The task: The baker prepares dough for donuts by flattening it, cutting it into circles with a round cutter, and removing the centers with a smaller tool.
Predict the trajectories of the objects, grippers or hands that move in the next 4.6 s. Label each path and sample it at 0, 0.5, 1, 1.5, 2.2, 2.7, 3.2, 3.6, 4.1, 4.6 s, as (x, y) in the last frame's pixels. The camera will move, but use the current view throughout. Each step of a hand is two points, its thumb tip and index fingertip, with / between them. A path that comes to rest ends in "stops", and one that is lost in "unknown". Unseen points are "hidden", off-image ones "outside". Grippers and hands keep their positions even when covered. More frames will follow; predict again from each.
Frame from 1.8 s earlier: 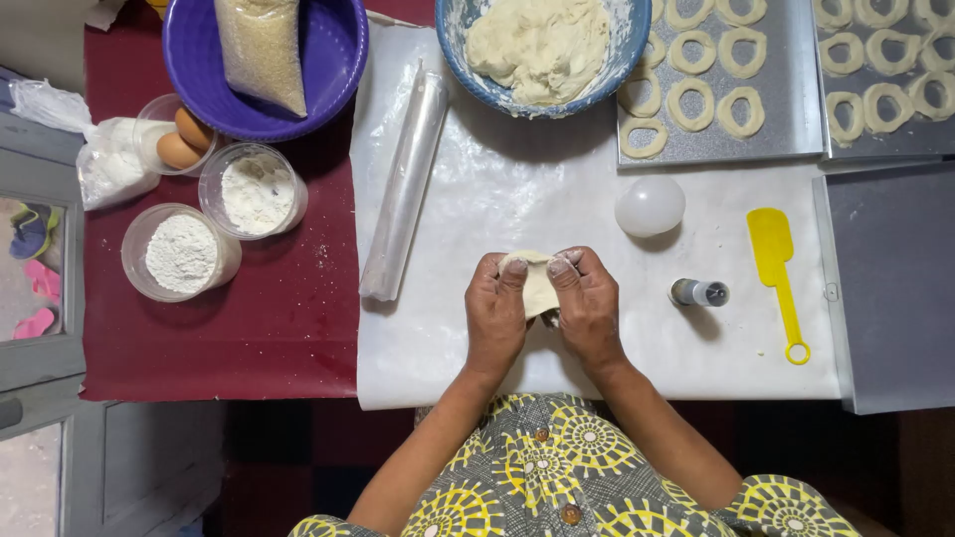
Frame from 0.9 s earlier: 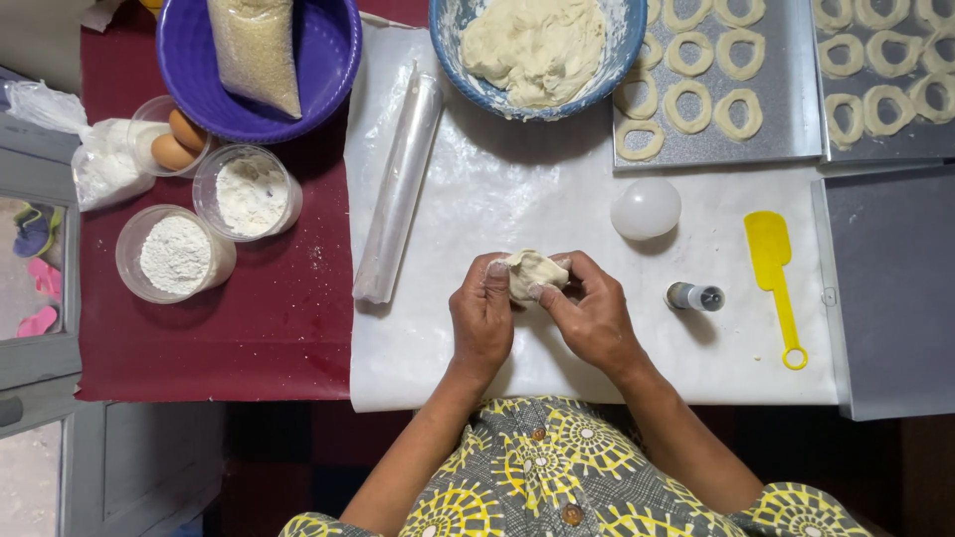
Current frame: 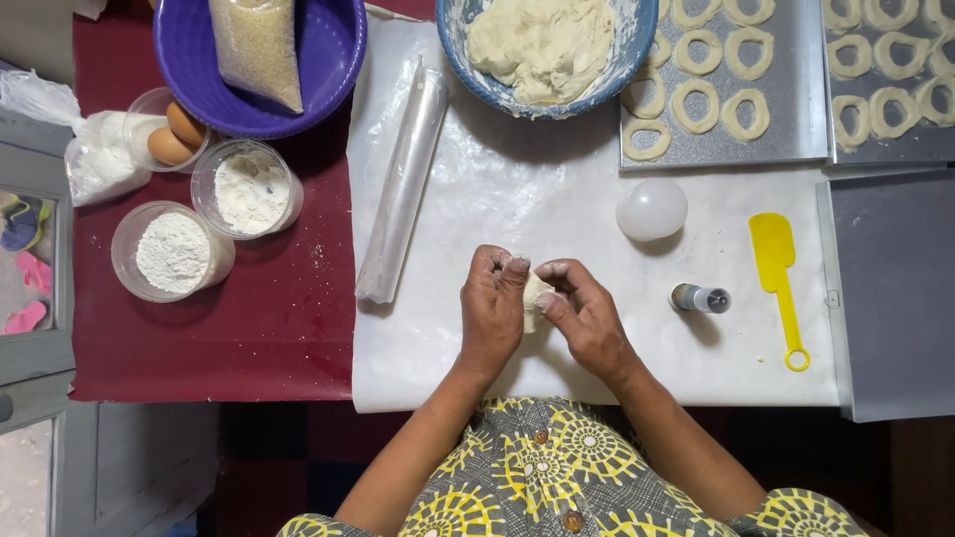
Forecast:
small piece of dough: (534, 295) (534, 297) (524, 295) (535, 301) (536, 309) (526, 304) (532, 302) (523, 288) (520, 279) (520, 290)
left hand: (521, 262)/(517, 272) (520, 267)/(530, 286) (499, 257)/(516, 275) (505, 263)/(523, 286) (523, 268)/(525, 284) (507, 261)/(517, 279) (519, 265)/(518, 267) (512, 266)/(512, 264) (511, 275)/(508, 268) (505, 282)/(507, 271)
right hand: (543, 300)/(540, 276) (553, 263)/(540, 248) (539, 316)/(529, 299) (566, 269)/(545, 278) (540, 273)/(539, 288) (538, 289)/(538, 289) (540, 277)/(539, 281) (528, 294)/(525, 273) (522, 301)/(531, 282) (532, 287)/(522, 280)

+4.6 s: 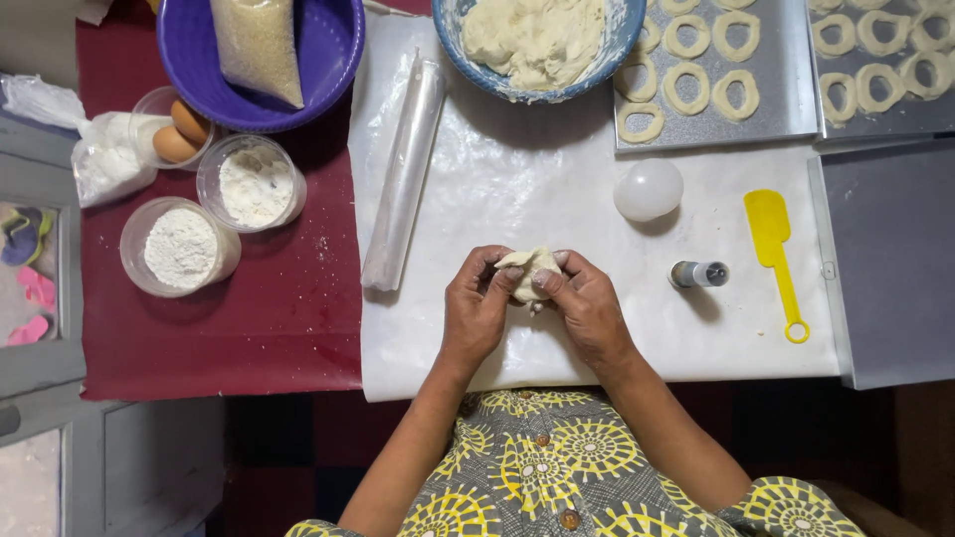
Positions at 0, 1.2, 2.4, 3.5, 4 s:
small piece of dough: (530, 276) (512, 274) (503, 266) (510, 261) (510, 261)
left hand: (516, 267)/(517, 257) (515, 252)/(517, 245) (496, 240)/(505, 232) (426, 220)/(387, 179) (386, 238)/(358, 192)
right hand: (542, 272)/(531, 266) (532, 274)/(516, 267) (521, 269)/(520, 252) (543, 239)/(545, 231) (554, 240)/(556, 228)

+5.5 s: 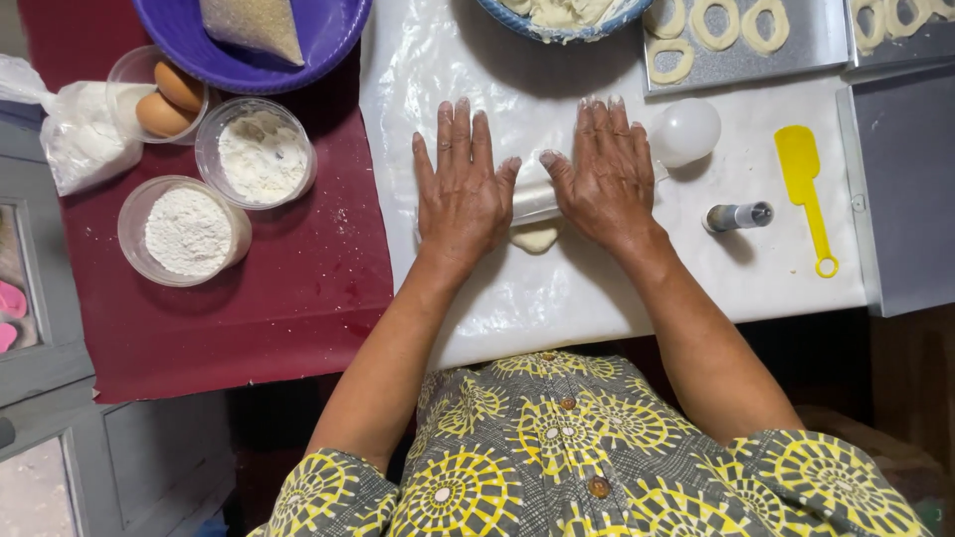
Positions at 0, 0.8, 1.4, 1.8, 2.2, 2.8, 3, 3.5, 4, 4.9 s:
small piece of dough: (536, 227) (540, 244) (545, 239) (548, 216) (546, 199) (548, 220) (550, 219) (550, 219) (550, 219) (553, 234)
plastic-wrapped rolling pin: (537, 200) (545, 246) (547, 231) (551, 196) (549, 184) (549, 190) (550, 190) (551, 204) (547, 228) (546, 244)
left hand: (514, 161)/(477, 114) (535, 239)/(495, 181) (535, 214)/(508, 153) (531, 151)/(500, 93) (521, 124)/(491, 75) (523, 133)/(497, 88) (525, 133)/(497, 88) (528, 164)/(502, 109) (528, 201)/(496, 147) (531, 237)/(500, 180)
right hand: (549, 156)/(589, 107) (564, 238)/(610, 181) (567, 220)/(595, 170) (572, 168)/(592, 153) (557, 144)/(586, 137) (561, 243)/(562, 134) (566, 167)/(588, 105) (556, 176)/(584, 118) (562, 225)/(588, 163) (568, 263)/(589, 203)

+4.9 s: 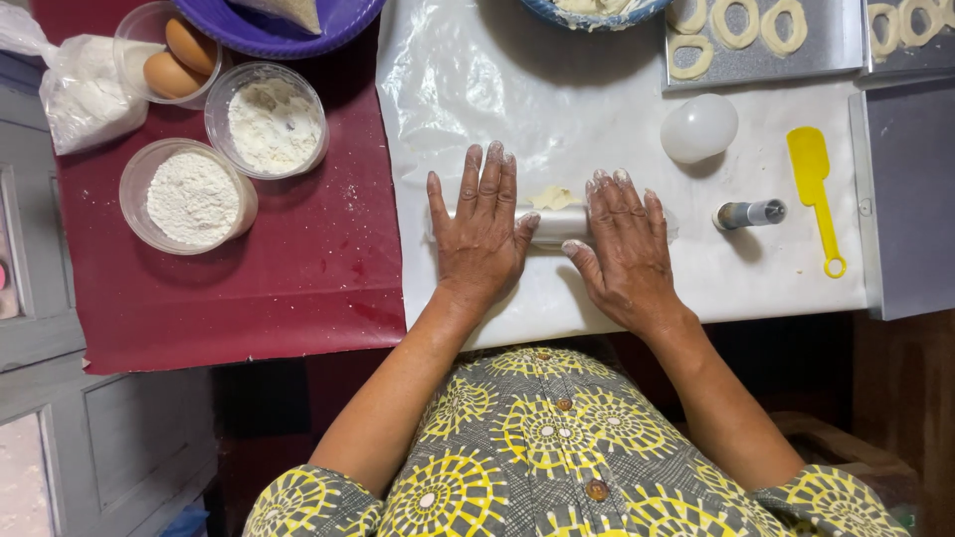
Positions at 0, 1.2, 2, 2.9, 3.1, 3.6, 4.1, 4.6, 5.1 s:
plastic-wrapped rolling pin: (549, 225) (559, 173) (557, 156) (569, 110) (563, 113) (567, 126) (561, 176) (562, 205) (567, 228)
translucent white plastic cup: (698, 128) (698, 128) (698, 128) (736, 105) (766, 99) stops
left hand: (536, 217)/(507, 156) (532, 111)/(529, 86) (551, 166)/(545, 130) (556, 79)/(523, 81) (551, 140)/(529, 97) (546, 164)/(547, 105) (553, 169)/(532, 118) (545, 161)/(509, 107) (556, 208)/(517, 148)
right hand: (570, 246)/(596, 185) (554, 226)/(590, 118) (567, 237)/(590, 135) (687, 114)/(697, 89) (710, 119)/(722, 98) (640, 95)/(644, 83) (577, 111)/(610, 56) (583, 149)/(634, 97) (586, 198)/(641, 146)

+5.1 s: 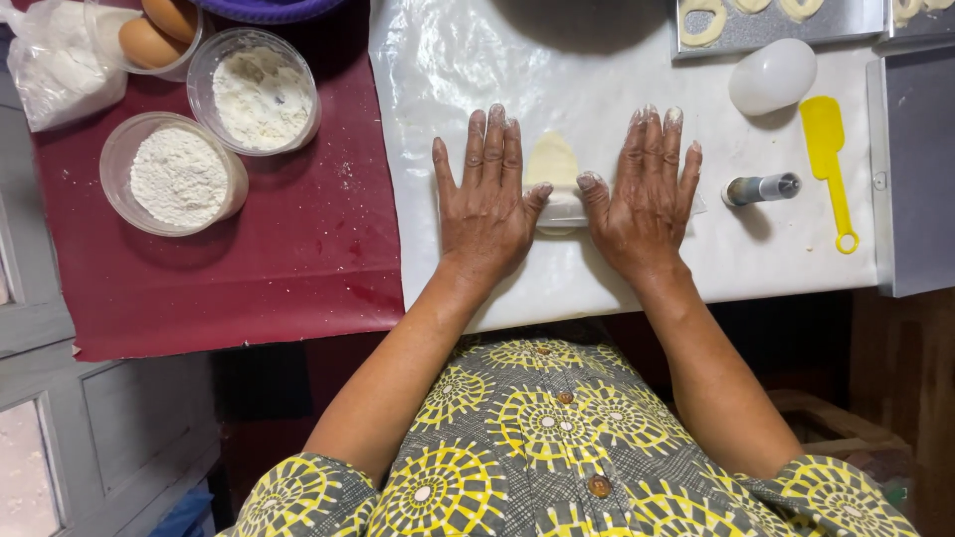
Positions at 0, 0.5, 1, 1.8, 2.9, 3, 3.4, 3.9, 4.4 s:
plastic-wrapped rolling pin: (563, 207) (561, 228) (563, 246) (563, 275) (560, 213) (567, 219) (589, 202) (606, 186) (615, 156)
left hand: (550, 187)/(509, 122) (545, 236)/(516, 169) (543, 287)/(516, 214) (492, 287)/(520, 247) (537, 203)/(545, 136) (548, 196)/(557, 127) (598, 145)/(598, 88) (631, 97)/(597, 87) (648, 47)/(601, 78)
right hand: (583, 175)/(641, 117) (576, 234)/(636, 178) (576, 281)/(628, 222) (607, 317)/(611, 292) (554, 284)/(617, 224) (560, 278)/(626, 217) (604, 226)/(659, 179) (636, 185)/(656, 177) (659, 109)/(672, 141)

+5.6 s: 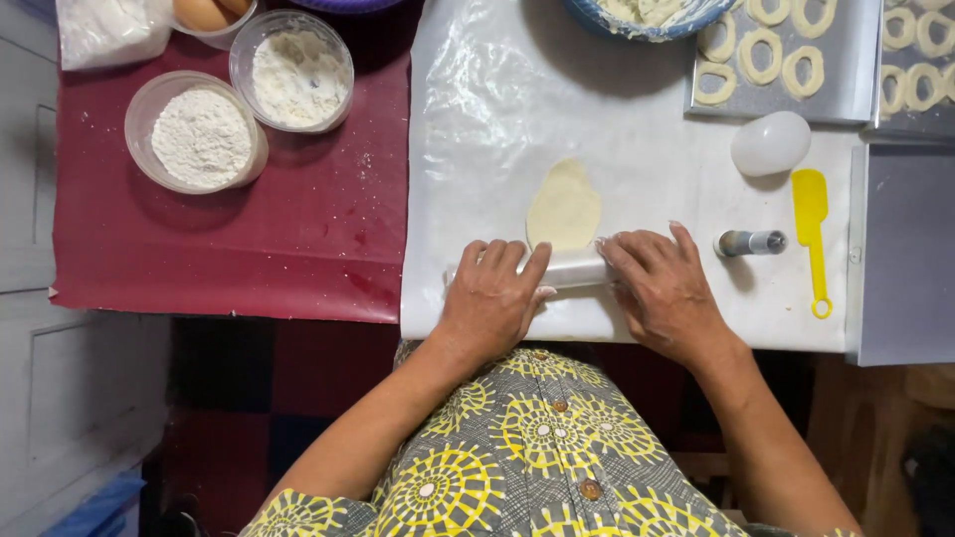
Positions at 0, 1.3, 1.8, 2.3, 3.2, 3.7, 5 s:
plastic-wrapped rolling pin: (569, 268) (528, 201) (531, 179) (533, 236) (543, 297) (547, 331) (542, 238)
left hand: (548, 295)/(542, 246) (512, 176)/(473, 123) (498, 112)/(454, 64) (519, 226)/(478, 169) (473, 323)/(496, 276) (484, 340)/(504, 299) (534, 267)/(467, 227)
right hand: (623, 294)/(606, 245) (540, 156)/(557, 96) (539, 108)/(573, 44) (554, 223)/(605, 154) (590, 349)/(602, 302) (616, 359)/(609, 308) (528, 175)/(523, 104)

